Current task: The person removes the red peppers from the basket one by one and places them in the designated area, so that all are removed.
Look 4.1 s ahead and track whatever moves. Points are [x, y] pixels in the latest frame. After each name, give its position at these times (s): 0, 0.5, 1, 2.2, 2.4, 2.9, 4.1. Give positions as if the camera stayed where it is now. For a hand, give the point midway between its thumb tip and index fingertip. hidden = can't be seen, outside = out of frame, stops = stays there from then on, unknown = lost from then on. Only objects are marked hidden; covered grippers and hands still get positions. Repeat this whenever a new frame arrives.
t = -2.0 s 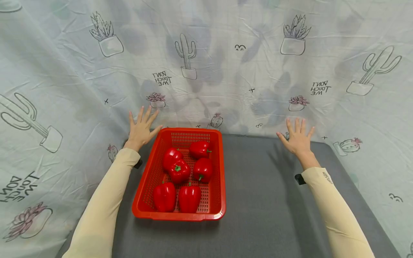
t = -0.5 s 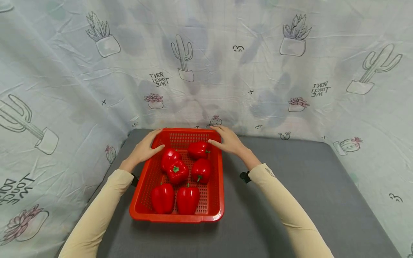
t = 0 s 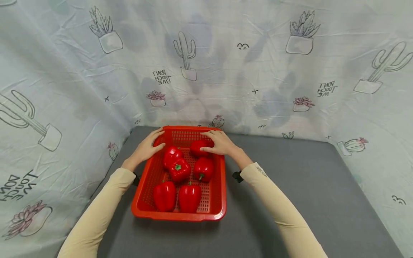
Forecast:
red bell pepper: [199, 148] [200, 148] [199, 152] [206, 141] [210, 139] [223, 133] [254, 146]
right hand: [198, 141] [198, 146] [198, 150] [206, 138] [211, 136] [225, 131] [256, 143]

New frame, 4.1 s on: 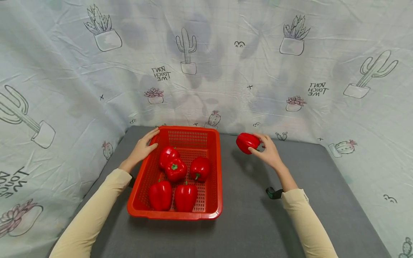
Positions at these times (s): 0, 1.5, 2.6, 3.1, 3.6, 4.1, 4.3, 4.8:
red bell pepper: [248, 143] [280, 156] [281, 158] [285, 157] stops
right hand: [250, 141] [284, 154] [282, 150] [269, 142] [252, 139] [238, 135] [230, 135] [212, 137]

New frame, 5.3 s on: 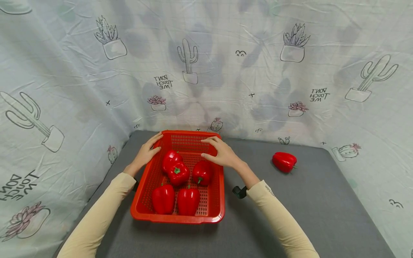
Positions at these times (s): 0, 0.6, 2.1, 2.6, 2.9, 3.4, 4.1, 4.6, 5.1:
red bell pepper: [203, 173] [203, 173] [202, 173] [202, 169] [205, 163] [214, 153] [236, 146] [250, 151] [258, 157]
right hand: [199, 149] [194, 164] [194, 169] [196, 163] [200, 158] [209, 148] [233, 140] [248, 145] [256, 151]

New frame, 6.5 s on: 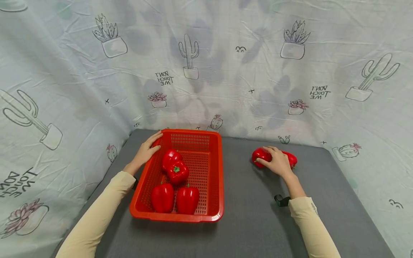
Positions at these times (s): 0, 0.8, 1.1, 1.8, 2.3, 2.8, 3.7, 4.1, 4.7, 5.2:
red bell pepper: [178, 173] [178, 173] [178, 173] [178, 173] [178, 173] [178, 173] [178, 173] [180, 172] [179, 171] [183, 163]
right hand: [260, 154] [249, 144] [240, 140] [216, 141] [203, 144] [192, 152] [183, 165] [180, 168] [179, 169] [182, 162]

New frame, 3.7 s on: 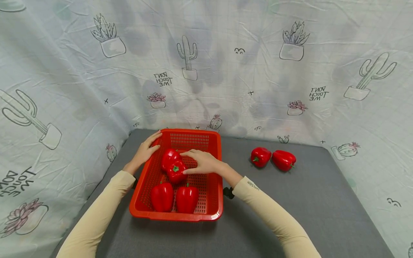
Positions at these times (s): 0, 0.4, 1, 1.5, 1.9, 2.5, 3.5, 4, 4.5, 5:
red bell pepper: [177, 172] [177, 172] [176, 171] [180, 163] [186, 158] [198, 148] [227, 139] [238, 144] [237, 150] [236, 154]
right hand: [179, 164] [176, 167] [175, 168] [178, 161] [185, 156] [200, 147] [229, 138] [240, 143] [239, 149] [237, 153]

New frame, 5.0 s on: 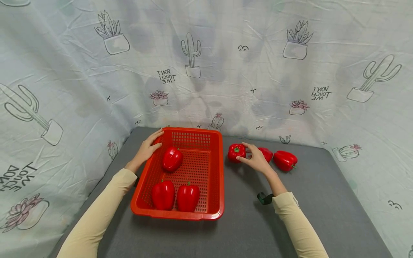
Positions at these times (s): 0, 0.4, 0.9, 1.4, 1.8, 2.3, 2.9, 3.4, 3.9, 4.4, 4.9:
right hand: [239, 152] [239, 152] [240, 151] [240, 149] [238, 146] [233, 140] [220, 136] [207, 132] [199, 128] [186, 131] [179, 136]

